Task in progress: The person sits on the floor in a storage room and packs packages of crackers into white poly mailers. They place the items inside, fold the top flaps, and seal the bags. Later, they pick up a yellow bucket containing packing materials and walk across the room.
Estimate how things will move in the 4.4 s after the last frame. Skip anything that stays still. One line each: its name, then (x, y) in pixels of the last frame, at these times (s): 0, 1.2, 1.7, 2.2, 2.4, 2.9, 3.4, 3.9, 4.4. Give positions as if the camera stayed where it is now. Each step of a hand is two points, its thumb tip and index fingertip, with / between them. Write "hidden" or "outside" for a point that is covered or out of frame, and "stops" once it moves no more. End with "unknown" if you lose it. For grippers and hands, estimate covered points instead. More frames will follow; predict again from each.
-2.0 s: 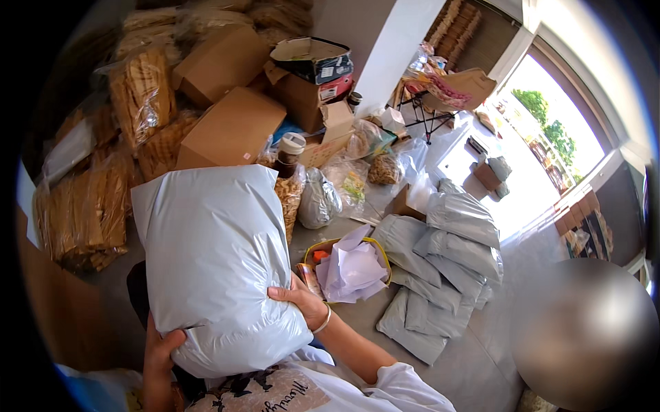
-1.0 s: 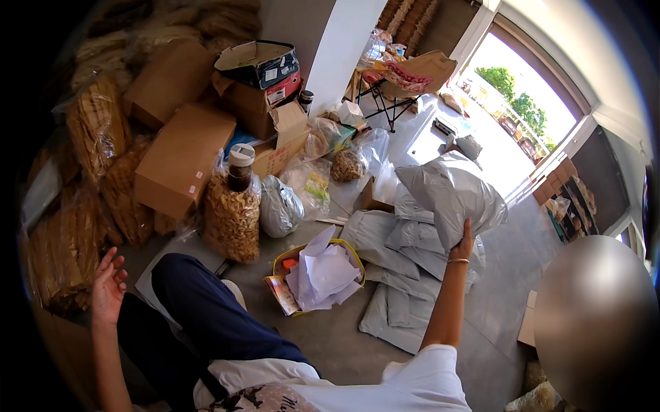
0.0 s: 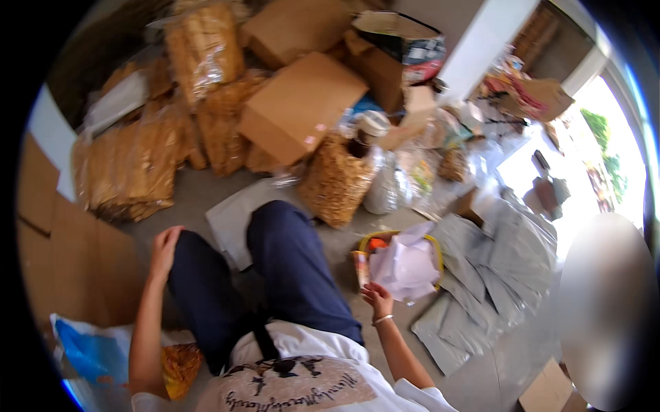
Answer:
empty gray-white poly mailer: (242, 216) (242, 216) (242, 216) (263, 207) (268, 205) (242, 156) (124, 163) (176, 170) (214, 128)
left hand: (177, 228)/(184, 231) (241, 241)/(228, 228) (234, 225)/(220, 206) (238, 237)/(234, 229) (240, 238)/(240, 234) (221, 211)/(224, 200) (194, 202)/(199, 188) (196, 221)/(228, 206) (204, 146)/(226, 118)
right hand: (372, 291)/(371, 282) (322, 238)/(337, 203) (317, 236)/(332, 203) (320, 236)/(334, 205) (318, 234)/(330, 204) (320, 239)/(322, 209) (259, 228)/(271, 217) (308, 180)/(291, 145) (343, 140)/(331, 127)

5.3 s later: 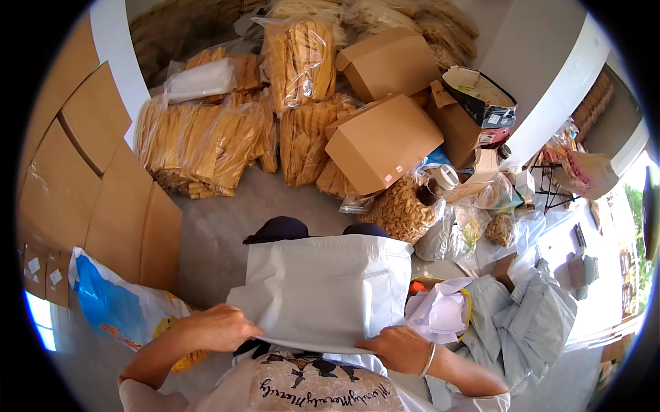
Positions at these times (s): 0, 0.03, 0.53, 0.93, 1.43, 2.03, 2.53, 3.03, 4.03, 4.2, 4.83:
empty gray-white poly mailer: (325, 291) (325, 292) (314, 297) (324, 296) (326, 295) (355, 222) (354, 249) (336, 261) (322, 272) (316, 273) (319, 277)
left hand: (243, 335)/(256, 334) (244, 337)/(256, 336) (253, 329)/(256, 328) (280, 273)/(272, 267) (211, 309)/(232, 275) (228, 203)/(232, 184) (256, 222)/(261, 206) (228, 253)/(235, 244) (243, 266)/(245, 267) (233, 260)/(236, 263) (278, 302)/(274, 272)
right hand: (379, 351)/(363, 340) (378, 353)/(363, 342) (338, 332)/(329, 317) (410, 332)/(374, 312) (416, 311)/(415, 311) (522, 223)/(515, 198) (464, 241)/(467, 219) (432, 290)/(419, 289) (392, 296)/(394, 293) (400, 293)/(401, 291) (387, 281)/(391, 294)

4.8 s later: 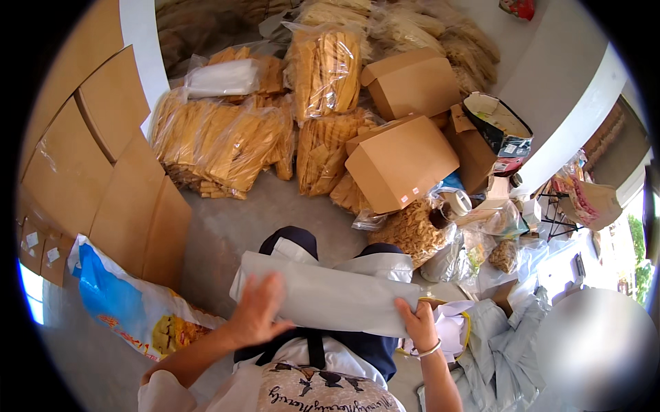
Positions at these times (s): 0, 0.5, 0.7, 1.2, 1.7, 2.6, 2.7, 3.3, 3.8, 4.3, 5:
empty gray-white poly mailer: (328, 291) (335, 239) (381, 227) (432, 303) (456, 300) (476, 235) stops
yellow bucket of packing papers: (445, 330) (445, 330) (445, 330) (445, 330) (445, 330) (445, 330) (445, 330) (434, 332) (452, 331) (503, 263) (376, 208)
left hand: (287, 314)/(287, 285) (288, 274)/(284, 262) (338, 254)/(331, 237) (412, 273)/(398, 231) (273, 236)/(272, 209) (268, 231)/(269, 218) (271, 230)/(271, 218) unknown
right hand: (396, 300)/(398, 313) (428, 306)/(450, 273) (377, 320)/(413, 269) (451, 312)/(450, 311) (477, 300)/(477, 301) (412, 332)/(417, 322) (402, 346)/(403, 341) (401, 353)/(405, 352) (421, 367)/(426, 363) (496, 322)/(490, 321) (388, 233)/(394, 240)

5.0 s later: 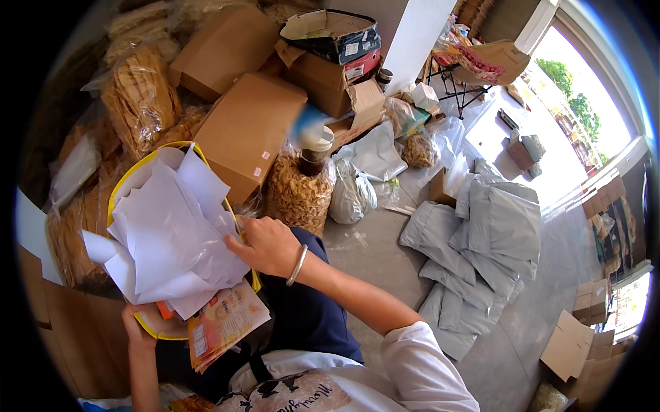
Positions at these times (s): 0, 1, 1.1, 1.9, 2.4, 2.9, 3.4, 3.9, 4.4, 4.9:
yellow bucket of packing papers: (177, 242) (89, 293) (85, 304) (67, 308) (72, 304) (77, 310) (81, 311) (82, 316) (87, 298) (80, 319)
white adhesive backing strips: (397, 210) (397, 210) (397, 210) (390, 223) (355, 240) (355, 265) (350, 236) (347, 259) (360, 241) (340, 251)
left hand: (138, 302)/(147, 282) (79, 341)/(83, 335) (79, 345)/(84, 341) (72, 330)/(82, 328) (77, 337)/(85, 331) (82, 343)/(86, 336) (87, 353)/(90, 345) (89, 365)/(89, 355) (88, 346)/(89, 336) (88, 363)/(88, 353)
right hand: (231, 238)/(248, 237) (392, 237)/(394, 228) (390, 234)/(391, 225) (384, 239)/(383, 235) (349, 255)/(358, 234) (350, 279)/(350, 277) (357, 250)/(355, 240) (342, 273)/(348, 274) (351, 254)/(355, 253) (335, 262)/(340, 261)

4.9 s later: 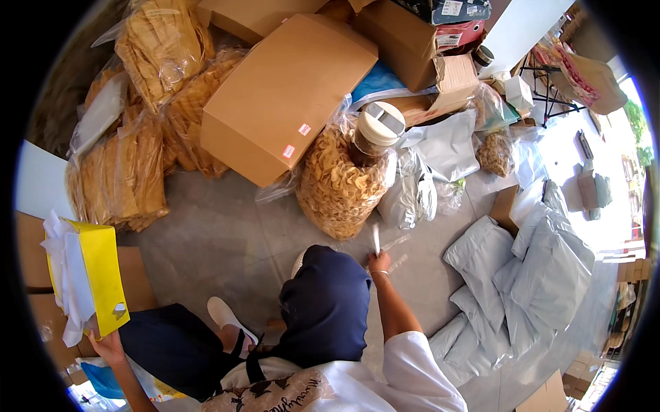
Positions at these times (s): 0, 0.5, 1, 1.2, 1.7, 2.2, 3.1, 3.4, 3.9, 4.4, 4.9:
yellow bucket of packing papers: (88, 278) (96, 256) (99, 251) (99, 250) (110, 246) (148, 237) (159, 245) (149, 243) (66, 222) hidden hidden
white adhesive backing strips: (376, 247) (437, 279) (308, 385) (284, 337) (384, 271) (291, 275) (259, 260) (248, 278) hidden hidden hidden
left hand: (90, 326)/(92, 314) (91, 308)/(94, 295) (96, 309)/(98, 292) (96, 309)/(96, 292) (99, 306)/(101, 289) (116, 290)/(121, 279) (125, 292)/(139, 285) (102, 302)/(111, 290) unknown
right hand: (368, 253)/(374, 253) (435, 269)/(434, 272) (325, 337)/(318, 326) (298, 317)/(303, 317) (361, 276)/(352, 264) (303, 266)/(300, 252) (290, 277)/(282, 261) (264, 306)/(280, 313) unknown

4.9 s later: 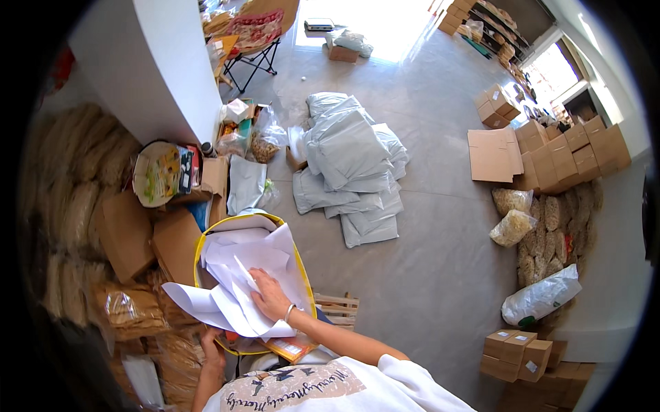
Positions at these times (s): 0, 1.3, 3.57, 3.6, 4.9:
yellow bucket of packing papers: (253, 280) (309, 227) (472, 246) (474, 247) (512, 256)
white adhesive backing strips: (251, 280) hidden (471, 293) (474, 294) (507, 292)
left hand: (216, 327)/(217, 315) (269, 260)/(268, 244) (448, 238)/(448, 233) (450, 238)/(451, 233) (509, 234)/(502, 237)
right hand: (255, 293)/(252, 270) (300, 246)/(321, 220) (455, 247)/(473, 239) (458, 247)/(476, 239) (500, 249)/(509, 249)

